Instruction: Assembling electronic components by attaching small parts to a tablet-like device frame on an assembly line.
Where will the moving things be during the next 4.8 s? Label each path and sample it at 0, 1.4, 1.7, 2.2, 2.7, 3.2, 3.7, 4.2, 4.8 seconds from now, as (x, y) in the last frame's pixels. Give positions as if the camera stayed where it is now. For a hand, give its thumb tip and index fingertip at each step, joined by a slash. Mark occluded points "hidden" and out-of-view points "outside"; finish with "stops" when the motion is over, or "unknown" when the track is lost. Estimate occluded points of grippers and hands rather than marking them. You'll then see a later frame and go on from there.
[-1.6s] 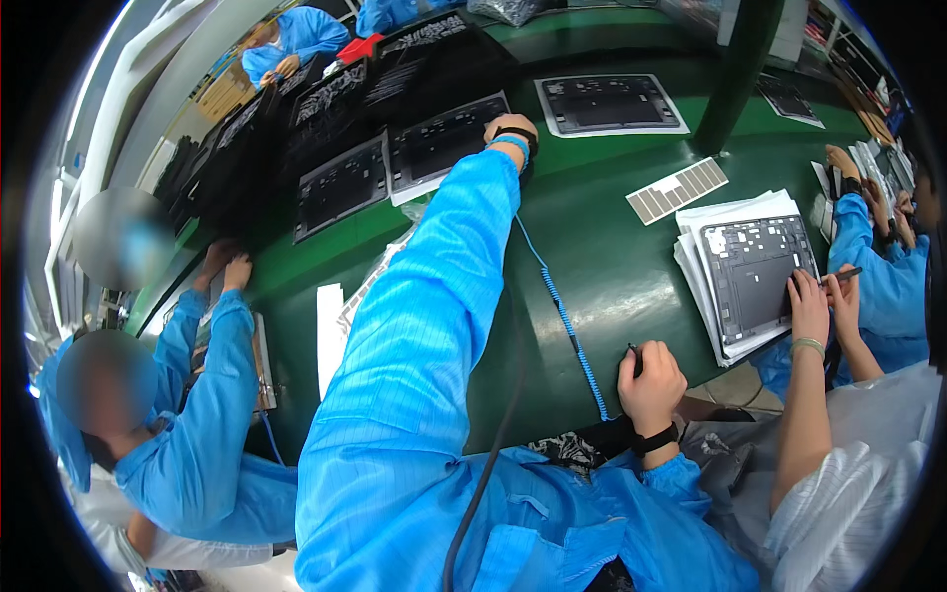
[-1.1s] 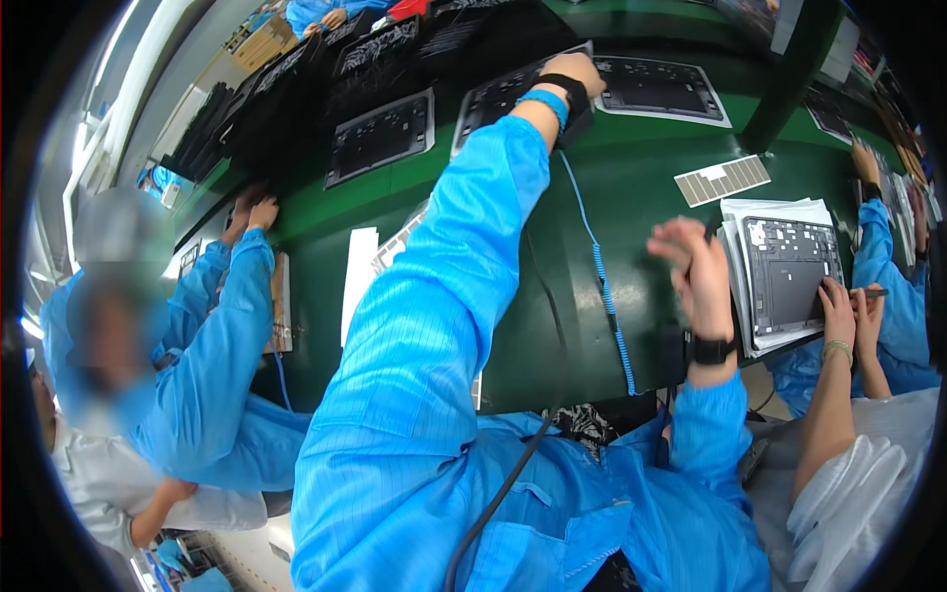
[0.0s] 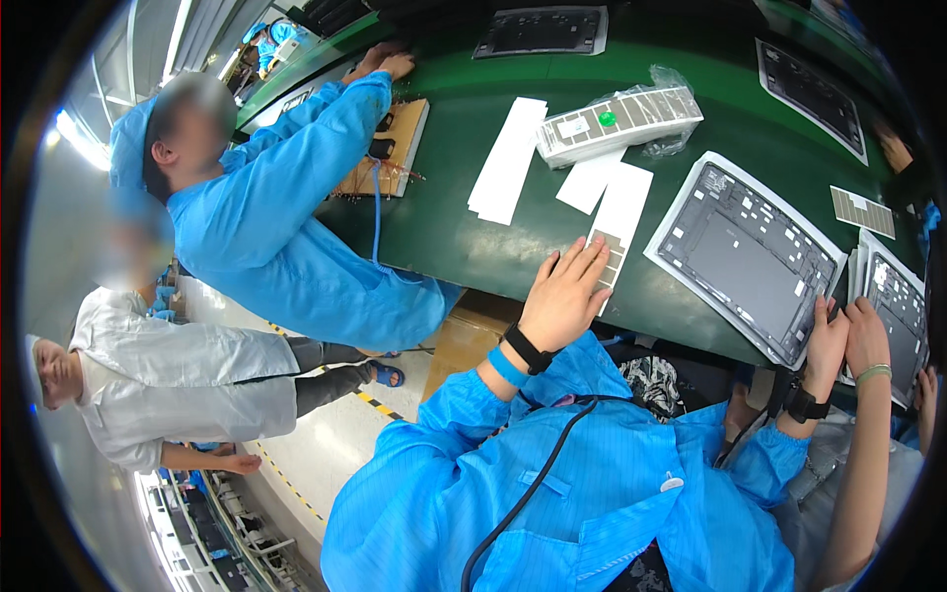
dark tablet frame on white liner: (747, 259) (725, 272) stops
black tweezers: (830, 311) (680, 278) (667, 274) (668, 273) (718, 245) (711, 235) stops
white strip of grey adhesive pads: (617, 229) (614, 257) (611, 256) (609, 254) (604, 241) (604, 232) stops
left hand: (603, 292)/(605, 249) (606, 314)/(609, 272) (610, 314)/(608, 269) (610, 314)/(609, 268) (608, 294)/(609, 250) (646, 285)/(643, 247) (647, 280)/(646, 241) (668, 275)/(665, 231) (675, 271)/(664, 237)
right hand: (823, 294)/(822, 303) (664, 264)/(660, 271) (647, 262)/(651, 271) (654, 258)/(654, 269) (706, 225)/(705, 222) stops

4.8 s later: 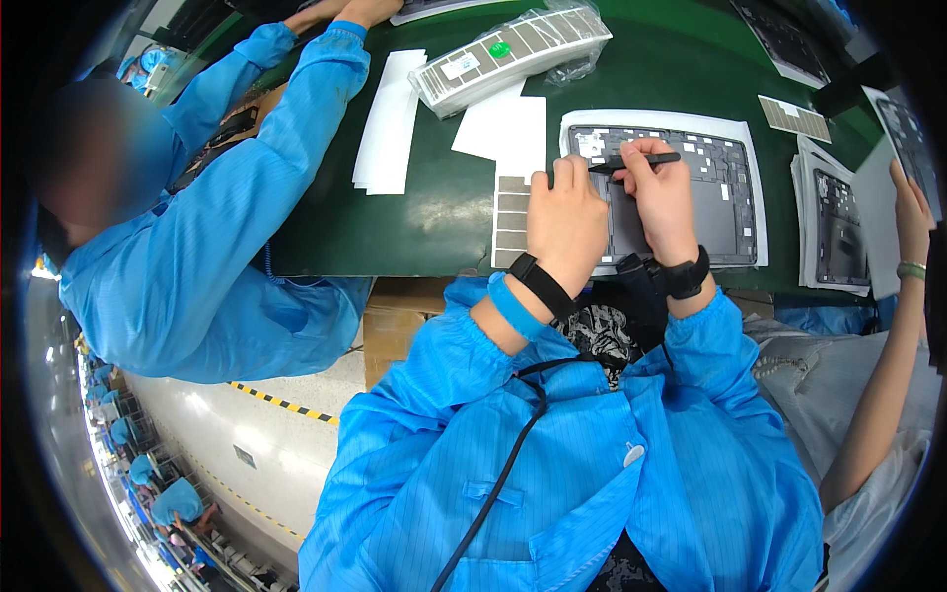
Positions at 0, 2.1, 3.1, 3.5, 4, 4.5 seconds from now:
black tweezers: (636, 163) (637, 222) (637, 222) (636, 223) (697, 187) (557, 172)
left hand: (600, 205)/(580, 171) (567, 262)/(564, 229) (570, 266)/(568, 235) (597, 269)/(582, 228) (572, 262)/(563, 212) (539, 262)/(532, 216)
right hand: (625, 144)/(621, 150) (628, 210)/(621, 203) (625, 213)/(620, 215) (623, 215)/(618, 216) (704, 167)/(691, 179) (544, 166)/(547, 173)

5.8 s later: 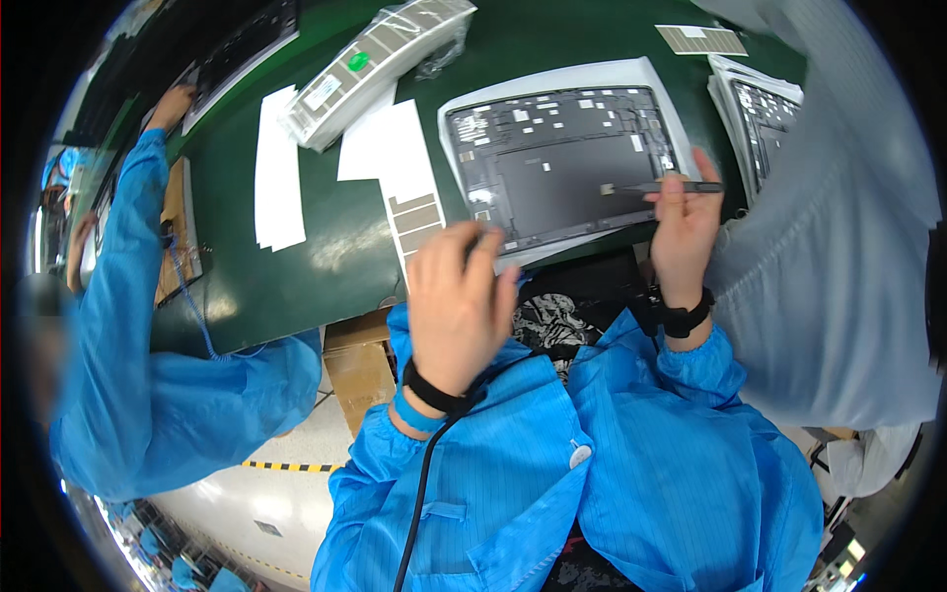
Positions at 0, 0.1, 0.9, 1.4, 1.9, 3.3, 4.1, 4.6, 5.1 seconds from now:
dark tablet frame on white liner: (565, 164) (565, 164) (565, 164) (565, 164) (565, 164) (577, 166) outside outside outside
black tweezers: (670, 188) (702, 185) (716, 175) (716, 173) (717, 173) (687, 163) (679, 175) (680, 198) (676, 209)
left hand: (506, 268)/(496, 231) (579, 266)/(577, 240) (655, 225)/(641, 205) (654, 224)/(642, 205) (662, 225)/(667, 175) (476, 187)/(468, 187) outside/(473, 36) outside outside
right hand: (669, 175)/(690, 150) (703, 175)/(723, 156) (720, 166)/(739, 148) (720, 164)/(734, 142) (715, 166)/(729, 142) (680, 161)/(691, 168) (670, 165)/(679, 182) (662, 187)/(668, 196) (669, 195)/(674, 205)

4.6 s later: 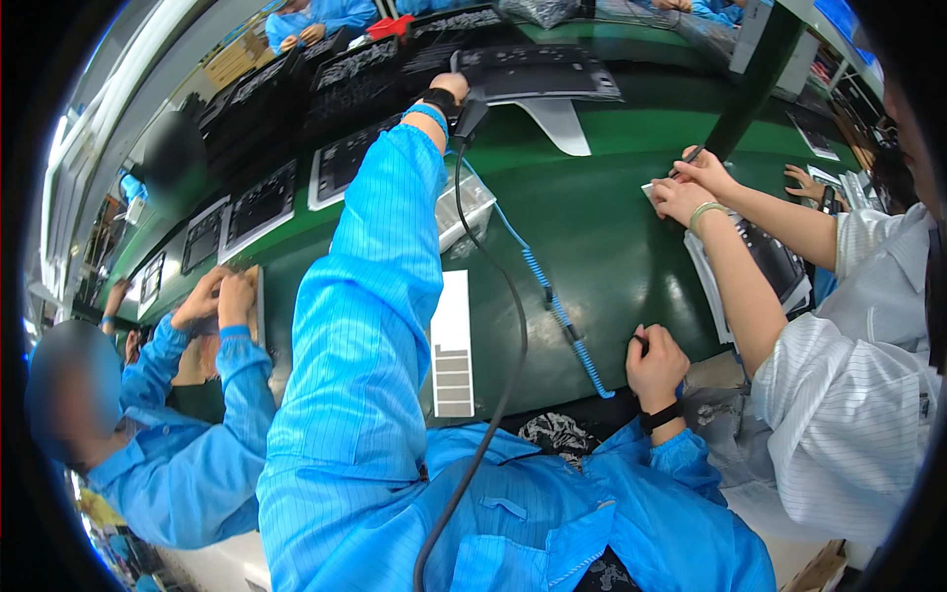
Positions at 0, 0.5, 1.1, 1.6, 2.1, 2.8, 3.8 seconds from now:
dark tablet frame on white liner: (536, 74) (426, 174) stops
black tweezers: (642, 339) (641, 348) (626, 328) (613, 321) (609, 328) (502, 334) (484, 349)
left hand: (398, 95)/(396, 90) (459, 90)/(451, 88) (161, 251)/(184, 210) (134, 384)/(125, 318) (413, 558)/(414, 544) (489, 417)/(477, 386) (495, 419)/(482, 390)
right hand: (626, 333)/(632, 340) (634, 336)/(639, 344) (623, 321)/(634, 331) (606, 322)/(620, 327) (614, 326)/(625, 333) (501, 321)/(493, 334) (480, 342)/(474, 350)

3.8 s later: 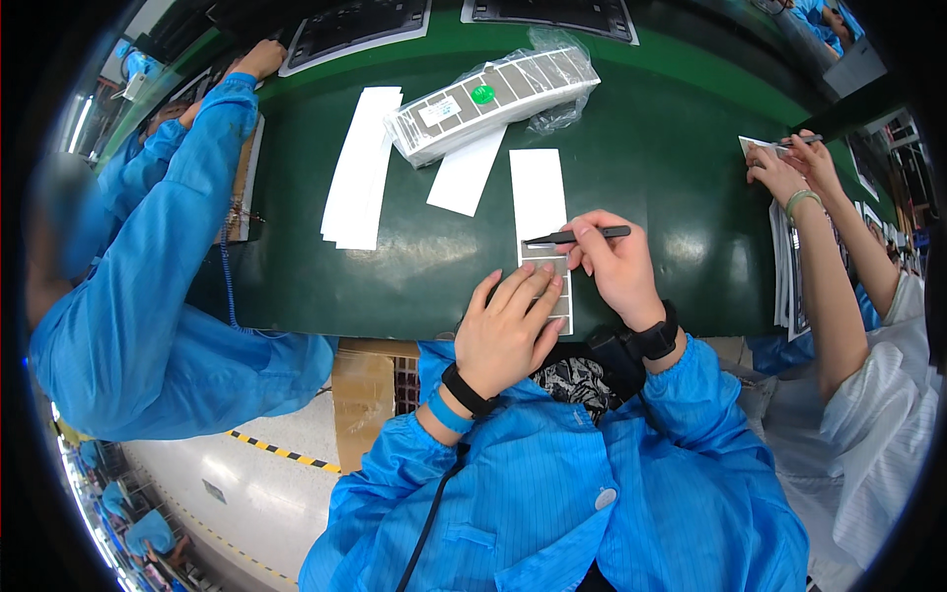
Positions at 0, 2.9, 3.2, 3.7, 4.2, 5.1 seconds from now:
black tweezers: (580, 235) (650, 241) (677, 268) (675, 265) (676, 267) (736, 308)
right hand: (580, 225)/(568, 232) (665, 224)/(658, 204) (694, 255)/(690, 232) (694, 251)/(689, 227) (694, 255)/(693, 231) (750, 304)/(749, 282)

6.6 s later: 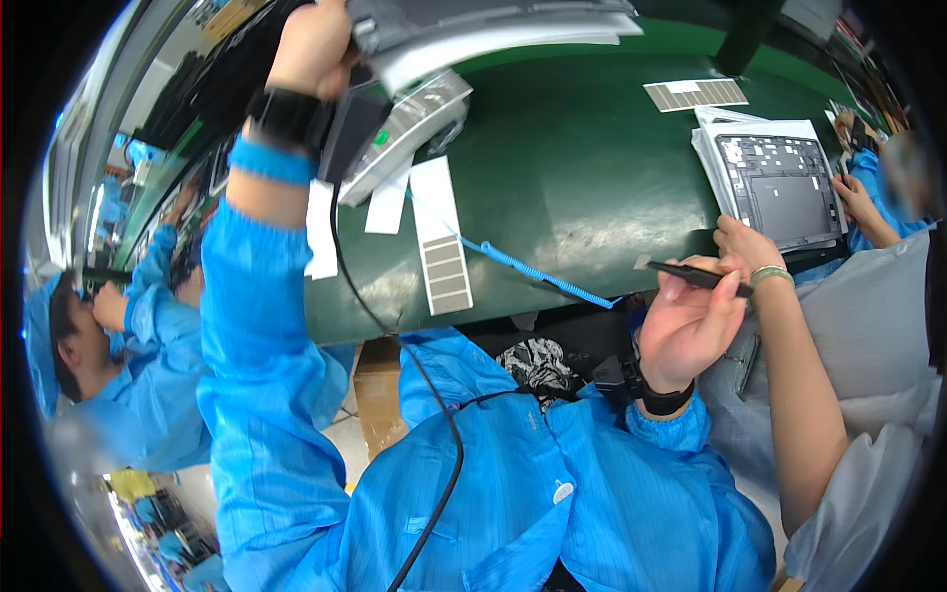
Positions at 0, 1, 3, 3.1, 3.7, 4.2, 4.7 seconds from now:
dark tablet frame on white liner: (488, 18) (537, 218) stops
black tweezers: (698, 277) (556, 190) (513, 198) (512, 198) (545, 218) (481, 240) (483, 239)
left hand: outside/(356, 4) (438, 306)/(441, 261) (483, 252)/(468, 216) (484, 251)/(468, 217) (425, 301)/(408, 242) (437, 320)/(439, 272) (438, 321)/(441, 274)
right hand: (733, 277)/(721, 253) (562, 172)/(560, 176) (508, 184)/(514, 192) (507, 184)/(513, 192) (557, 196)/(551, 207) (476, 231)/(478, 237) (478, 230)/(479, 236)

